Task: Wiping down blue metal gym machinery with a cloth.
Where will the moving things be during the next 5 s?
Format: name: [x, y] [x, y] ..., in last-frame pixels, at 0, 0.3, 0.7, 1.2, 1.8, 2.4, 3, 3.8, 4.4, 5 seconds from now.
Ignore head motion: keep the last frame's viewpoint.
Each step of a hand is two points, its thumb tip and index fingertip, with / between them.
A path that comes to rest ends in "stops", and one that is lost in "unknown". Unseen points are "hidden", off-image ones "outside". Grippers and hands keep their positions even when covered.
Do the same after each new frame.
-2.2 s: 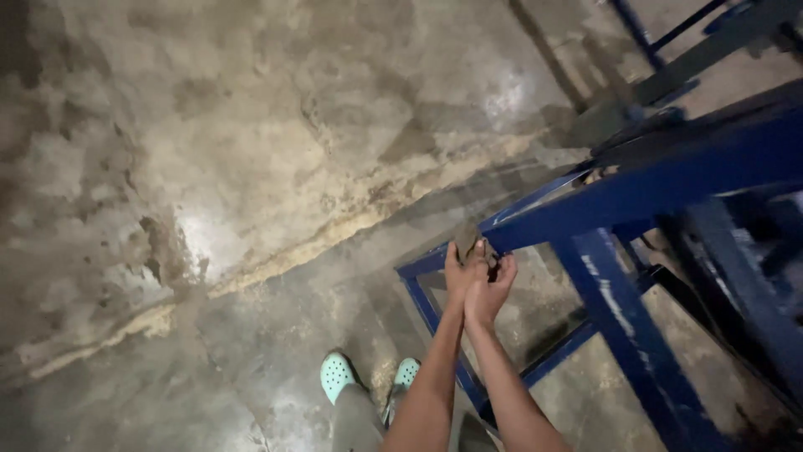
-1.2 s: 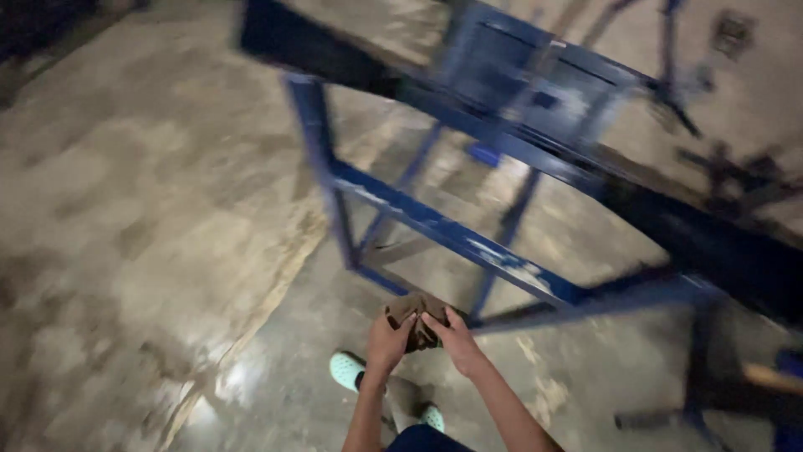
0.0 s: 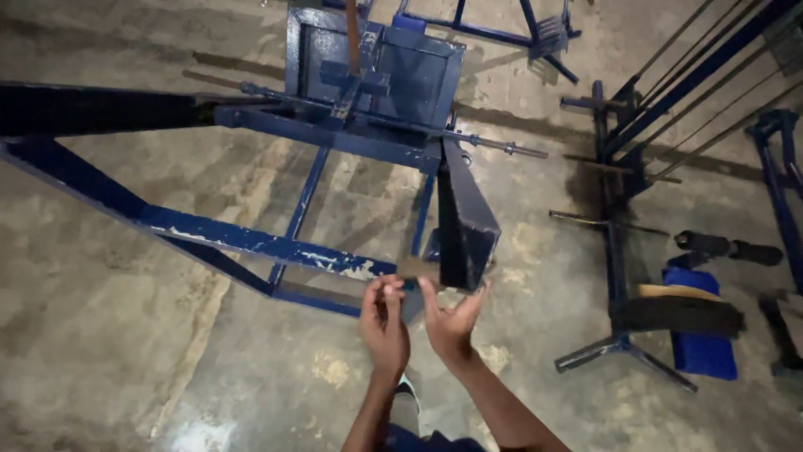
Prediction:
brown cloth: [422, 270] [411, 278] [435, 274] [440, 259] [481, 204] [463, 194] [433, 200] [457, 162] [473, 160] [452, 148]
left hand: [391, 289]/[393, 278] [409, 283]/[402, 279] [414, 283]/[405, 274] [438, 264]/[430, 265] [498, 250]/[468, 254] [503, 213]/[489, 198] [459, 227]/[448, 203] [456, 222]/[448, 209] [461, 211]/[441, 210] [465, 175]/[439, 198]
right hand: [430, 284]/[464, 266] [420, 291]/[444, 269] [425, 283]/[440, 267] [445, 258]/[446, 243] [458, 244]/[491, 194] [455, 242]/[469, 195] [440, 223]/[444, 197] [454, 207]/[457, 171] [463, 157]/[450, 150] [456, 160]/[438, 134]

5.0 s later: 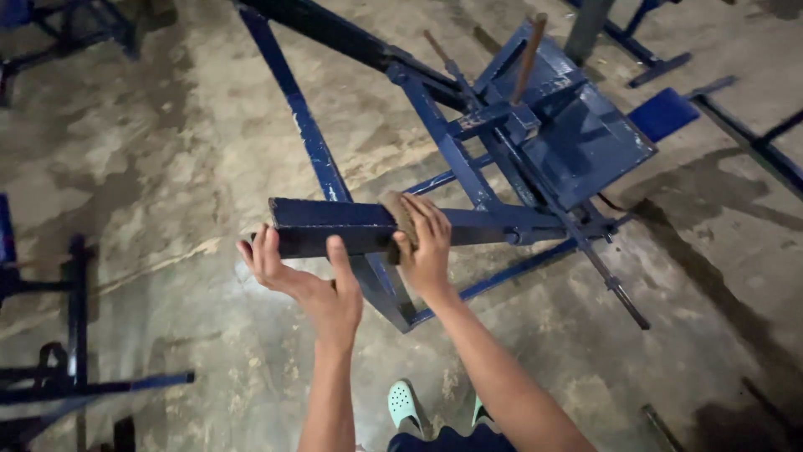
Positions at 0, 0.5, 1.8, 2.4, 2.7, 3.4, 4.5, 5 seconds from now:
brown cloth: [401, 220] [329, 209] [368, 223] [450, 228] [467, 228] [477, 235] [481, 235] [486, 235]
left hand: [337, 240]/[267, 231] [311, 232]/[279, 194] [340, 223]/[339, 216] [393, 223]/[402, 201] [385, 223]/[398, 205] [482, 243]/[473, 220] [471, 239]/[473, 213] [506, 258]/[494, 215]
right hand: [392, 232]/[402, 200] [293, 238]/[287, 200] [365, 239]/[373, 212] [453, 238]/[456, 215] [464, 234]/[465, 218] [486, 240]/[479, 224] [487, 236]/[486, 217] [500, 221]/[495, 220]

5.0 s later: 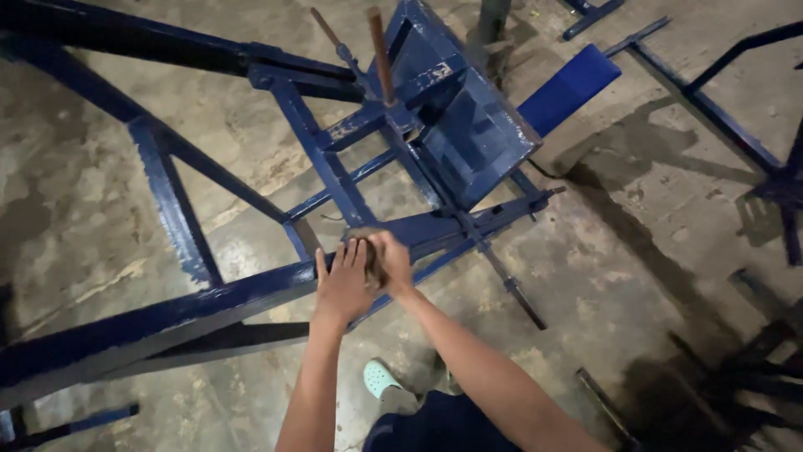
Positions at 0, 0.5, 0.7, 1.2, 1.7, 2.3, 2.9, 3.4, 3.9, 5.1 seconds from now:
brown cloth: [368, 249] [377, 239] [402, 240] [409, 241] [442, 227] [434, 229] [439, 259] [409, 279] [354, 311] [189, 356]
left hand: [374, 284]/[357, 238] [379, 263]/[367, 233] [397, 270]/[386, 235] [416, 275]/[404, 232] [434, 273]/[410, 236] [428, 269]/[419, 241] [439, 278]/[424, 261] [407, 306]/[401, 297] [353, 340]/[362, 330] [225, 336]/[177, 360]
right hand: [379, 233]/[379, 229] [375, 262]/[371, 235] [404, 250]/[406, 232] [412, 246]/[414, 233] [442, 221]/[445, 213] [430, 241]/[426, 243] [445, 244]/[431, 255] [406, 258]/[402, 262] [344, 322]/[350, 305] [240, 295]/[237, 290]

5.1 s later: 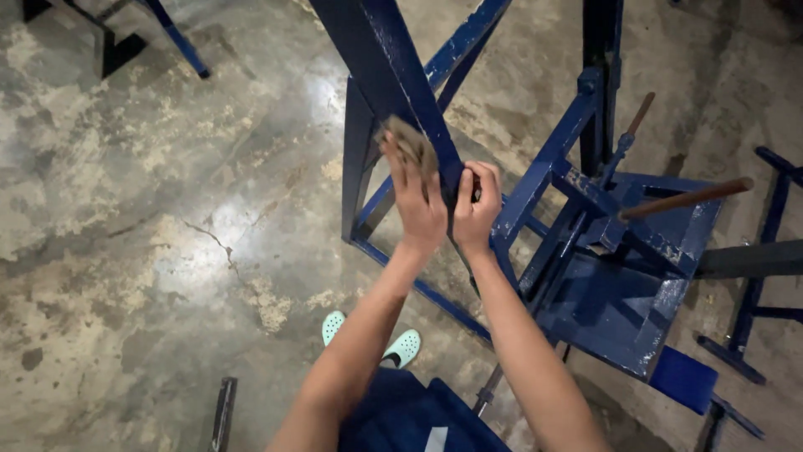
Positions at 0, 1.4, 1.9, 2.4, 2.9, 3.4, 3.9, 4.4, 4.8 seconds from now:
brown cloth: [408, 148] [428, 242] [518, 295] [488, 248] [505, 283] [500, 271] [498, 291] [522, 238] [519, 215]
left hand: [429, 171]/[407, 142] [440, 249]/[432, 249] [505, 288]/[510, 267] [497, 250]/[517, 235] [493, 236]/[517, 225] [502, 270]/[524, 256] [496, 289]/[510, 270] [501, 245]/[508, 222] [496, 256]/[512, 221]
right hand: [469, 171]/[468, 164] [496, 277]/[490, 272] [517, 294]/[519, 288] [475, 260]/[486, 246] [502, 287]/[506, 282] [489, 273]/[501, 260] [497, 288]/[503, 287] [508, 249]/[517, 237] [513, 211]/[522, 218]

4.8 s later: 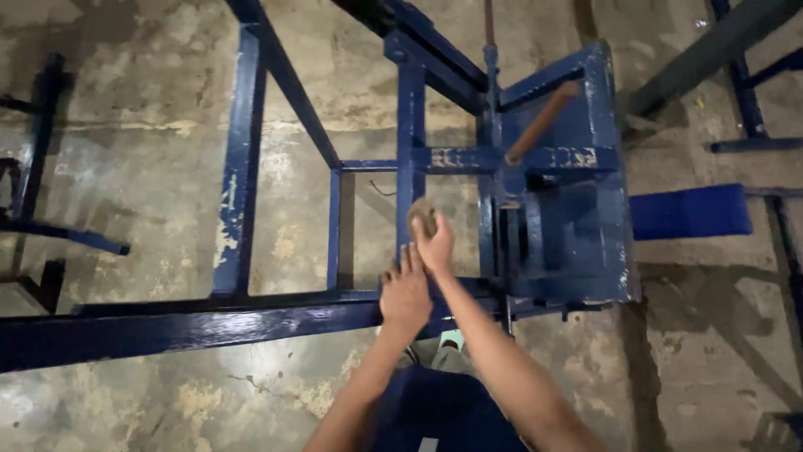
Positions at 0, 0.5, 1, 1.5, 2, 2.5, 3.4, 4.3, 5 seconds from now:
brown cloth: [423, 217] [425, 221] [426, 196] [421, 229] [414, 189] [409, 233] [418, 215] [403, 199] [439, 160]
left hand: [418, 284]/[409, 244] [420, 281]/[407, 251] [422, 282]/[408, 248] [421, 257]/[410, 241] [416, 267]/[414, 267] [416, 248]/[396, 248] [405, 247]/[393, 235] [424, 252]/[400, 223] [432, 186]/[418, 161]
right hand: [414, 220]/[429, 215] [418, 225]/[435, 216] [421, 199]/[433, 195] [419, 254]/[417, 240] [401, 204]/[399, 199] [414, 247]/[393, 227] [408, 238]/[405, 232] [402, 215]/[397, 193] [439, 184]/[432, 153]

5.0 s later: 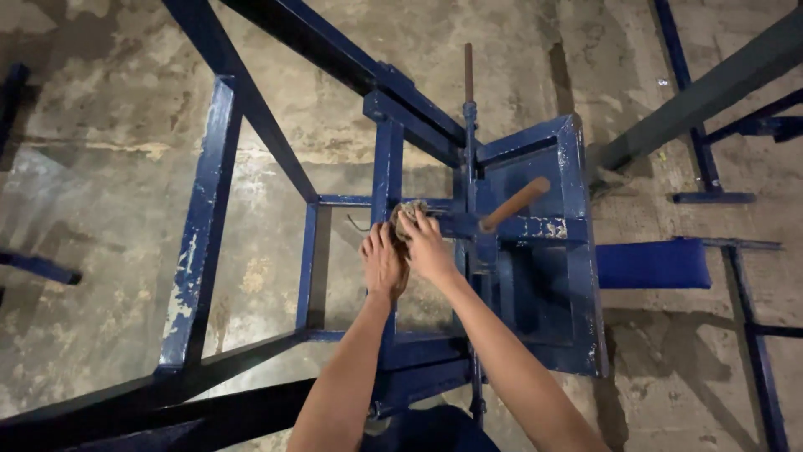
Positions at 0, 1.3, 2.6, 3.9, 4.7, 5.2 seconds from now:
brown cloth: [409, 218] [428, 209] [490, 272] [489, 257] [490, 260] [533, 237]
left hand: [400, 245]/[387, 219] [393, 235]/[382, 207] [418, 248]/[403, 211] [460, 271]/[467, 220] [453, 269]/[467, 218] [469, 239]/[469, 217]
right hand: [408, 242]/[403, 211] [423, 226]/[422, 202] [494, 254]/[500, 246] [491, 265]/[502, 252] [482, 271]/[490, 262] [528, 240]/[538, 235]

